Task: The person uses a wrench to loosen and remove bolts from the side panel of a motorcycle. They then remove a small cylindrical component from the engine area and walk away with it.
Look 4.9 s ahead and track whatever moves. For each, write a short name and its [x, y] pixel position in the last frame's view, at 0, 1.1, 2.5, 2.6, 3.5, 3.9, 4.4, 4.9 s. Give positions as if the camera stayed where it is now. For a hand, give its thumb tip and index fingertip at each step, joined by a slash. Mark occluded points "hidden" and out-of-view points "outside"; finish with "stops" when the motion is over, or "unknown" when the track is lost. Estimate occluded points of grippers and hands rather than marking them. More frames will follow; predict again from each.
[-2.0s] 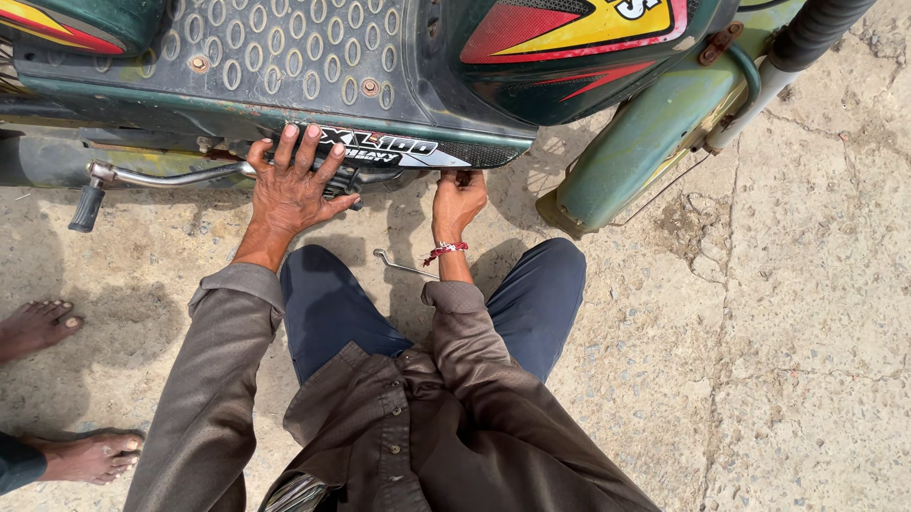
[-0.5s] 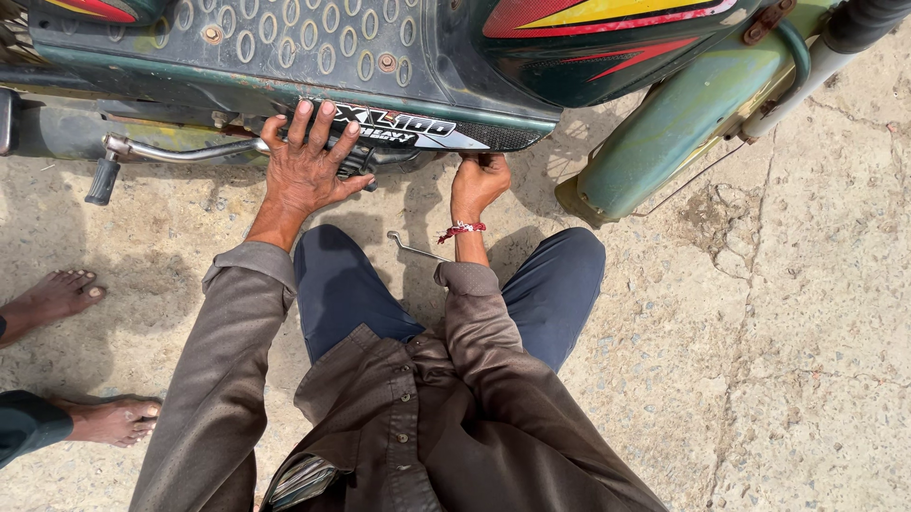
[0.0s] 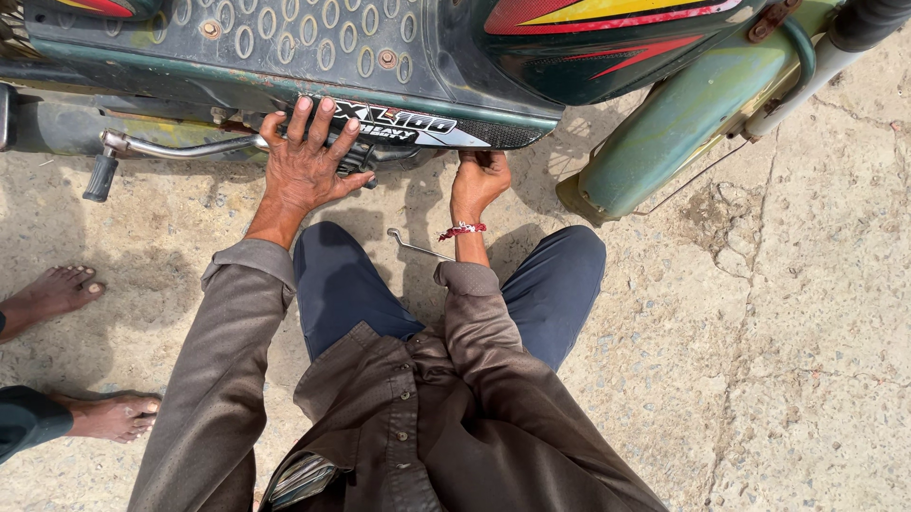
white spark plug with dark metal tip: hidden hidden [476, 193] [473, 199] [461, 223] [468, 225] [471, 227] [477, 252]
right hand: [467, 140]/[475, 136] [473, 143]/[462, 155] [497, 192]/[488, 197] [494, 199]/[486, 199] [480, 224]/[469, 228] [478, 227]/[472, 231] [485, 227]/[470, 233] [466, 269]/[478, 249]

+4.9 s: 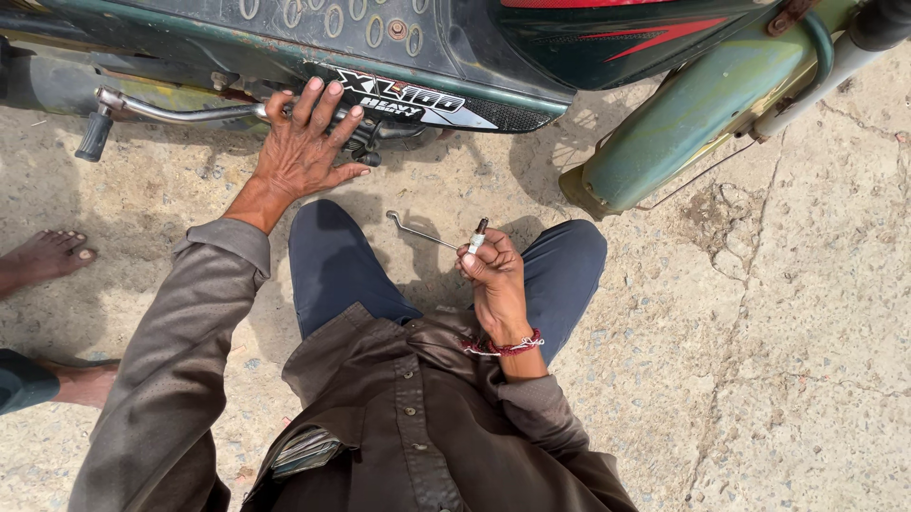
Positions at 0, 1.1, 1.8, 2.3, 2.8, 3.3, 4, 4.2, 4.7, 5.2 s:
white spark plug with dark metal tip: [477, 239] [556, 356] [586, 464] outside outside outside outside outside outside hidden
left hand: [366, 172]/[364, 112] [362, 176]/[362, 178] [326, 474]/[306, 443] [415, 509]/[365, 479] outside/[857, 327] outside outside outside outside outside
right hand: [465, 256]/[478, 236] [547, 334]/[549, 319] [576, 470]/[574, 452] outside unknown

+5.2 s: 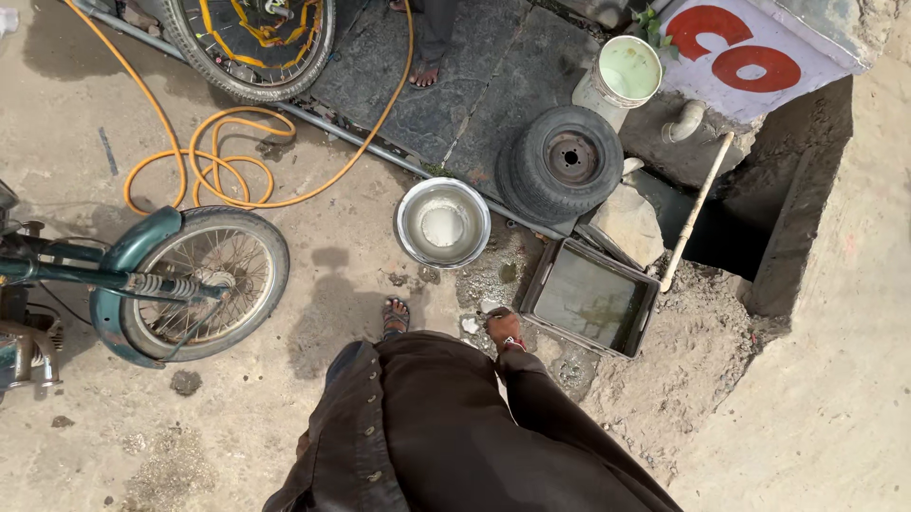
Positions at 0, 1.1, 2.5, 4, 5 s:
white spark plug with dark metal tip: hidden [538, 121] outside outside outside
left hand: [339, 417]/[333, 420] [403, 24]/[392, 27] outside outside outside
right hand: [485, 306]/[483, 308] [542, 110]/[537, 123] outside outside outside

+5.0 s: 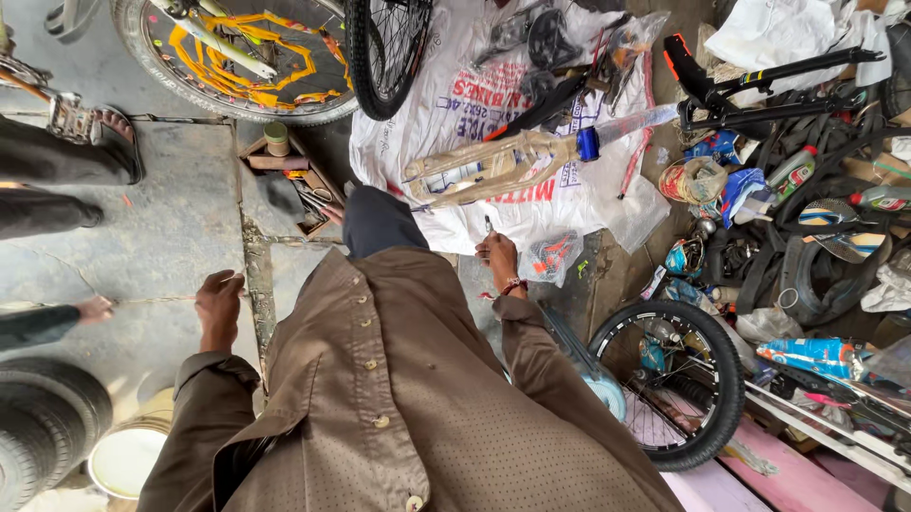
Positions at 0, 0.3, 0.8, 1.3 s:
white spark plug with dark metal tip: [490, 228] [495, 199] [548, 122] [472, 21]
left hand: [245, 271]/[237, 263] [255, 279]/[251, 271] [316, 135]/[313, 131] outside
right hand: [492, 224]/[481, 236] [497, 198]/[483, 206] [540, 121]/[534, 123] [469, 5]/[459, 11]

